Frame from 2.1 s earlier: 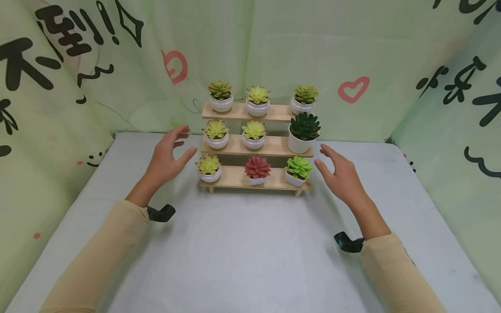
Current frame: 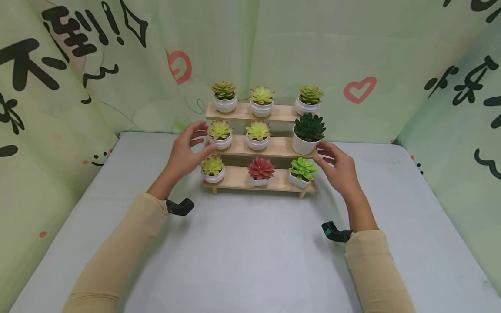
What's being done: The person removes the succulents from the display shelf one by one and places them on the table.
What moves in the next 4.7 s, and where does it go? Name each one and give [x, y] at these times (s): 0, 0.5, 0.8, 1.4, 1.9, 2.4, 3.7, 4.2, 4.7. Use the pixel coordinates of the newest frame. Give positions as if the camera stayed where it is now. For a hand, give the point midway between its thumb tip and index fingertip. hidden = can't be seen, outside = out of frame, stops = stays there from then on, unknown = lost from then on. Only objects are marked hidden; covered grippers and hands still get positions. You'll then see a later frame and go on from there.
yellow-green succulent in round white pot: [221, 136] [221, 136] [221, 136] [221, 135] [220, 135] [220, 135] [208, 135] [198, 135] [194, 137]
left hand: [220, 134] [222, 134] [223, 133] [226, 133] [226, 133] [227, 133] [214, 132] [204, 132] [201, 135]

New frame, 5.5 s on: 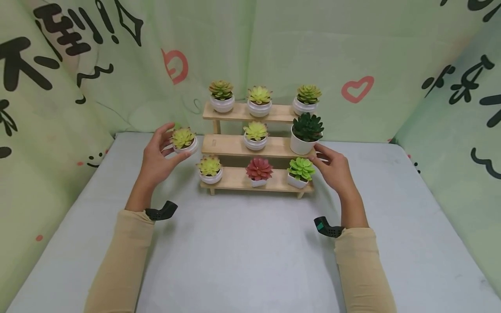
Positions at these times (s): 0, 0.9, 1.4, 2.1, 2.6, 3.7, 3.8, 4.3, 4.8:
yellow-green succulent in round white pot: [184, 142] [185, 149] [188, 154] [189, 160] stops
left hand: [191, 138] [194, 145] [197, 150] [199, 156] [198, 156] [192, 154] [191, 153] [197, 144] [209, 154]

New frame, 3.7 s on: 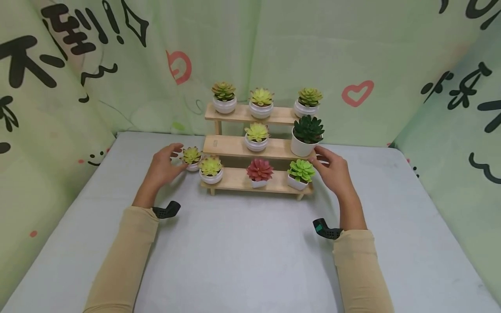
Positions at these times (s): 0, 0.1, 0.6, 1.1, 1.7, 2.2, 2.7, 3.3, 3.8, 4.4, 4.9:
yellow-green succulent in round white pot: [211, 170] [211, 170] [211, 170] [211, 170] [212, 170] [211, 170] [211, 170] [208, 172] [196, 173] [189, 175] [185, 177]
left hand: [193, 154] [192, 153] [198, 145] [210, 155] [216, 167] [217, 168] [220, 169] [218, 171] [208, 172] [202, 173] [198, 176]

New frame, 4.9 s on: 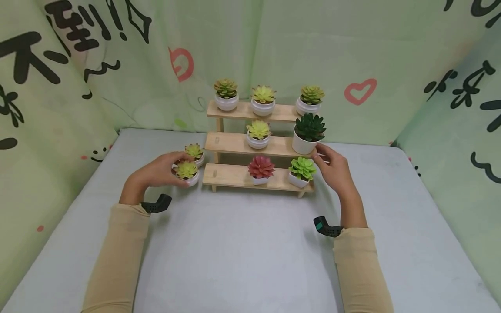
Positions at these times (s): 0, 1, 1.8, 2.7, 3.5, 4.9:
left hand: [200, 173] [200, 181] [199, 175] [201, 157] [196, 141] [210, 121]

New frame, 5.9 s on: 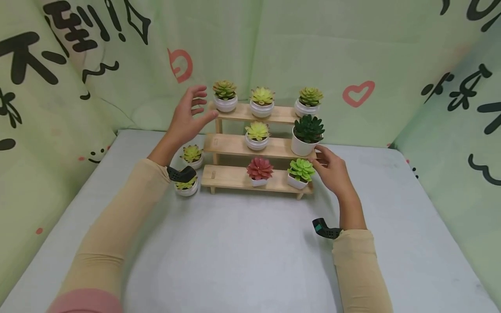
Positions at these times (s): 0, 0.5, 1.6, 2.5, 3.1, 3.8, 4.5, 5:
olive-green succulent in round white pot: [225, 96] [225, 96] [225, 97] [215, 96] [201, 96] [191, 102] [191, 113] [193, 121]
left hand: [220, 101] [225, 95] [233, 93] [222, 93] [209, 93] [199, 100] [200, 111] [203, 119]

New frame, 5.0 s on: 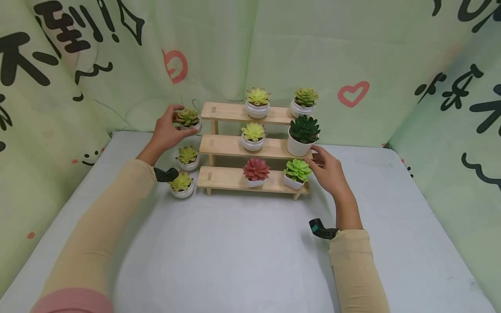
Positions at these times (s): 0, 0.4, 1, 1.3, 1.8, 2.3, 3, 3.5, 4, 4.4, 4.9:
olive-green succulent in round white pot: [189, 122] [190, 126] [193, 133] stops
left hand: [199, 120] [201, 125] [204, 133] [205, 134] [205, 134] [201, 127] [198, 128] [204, 130] [213, 135] [225, 144] [248, 168]

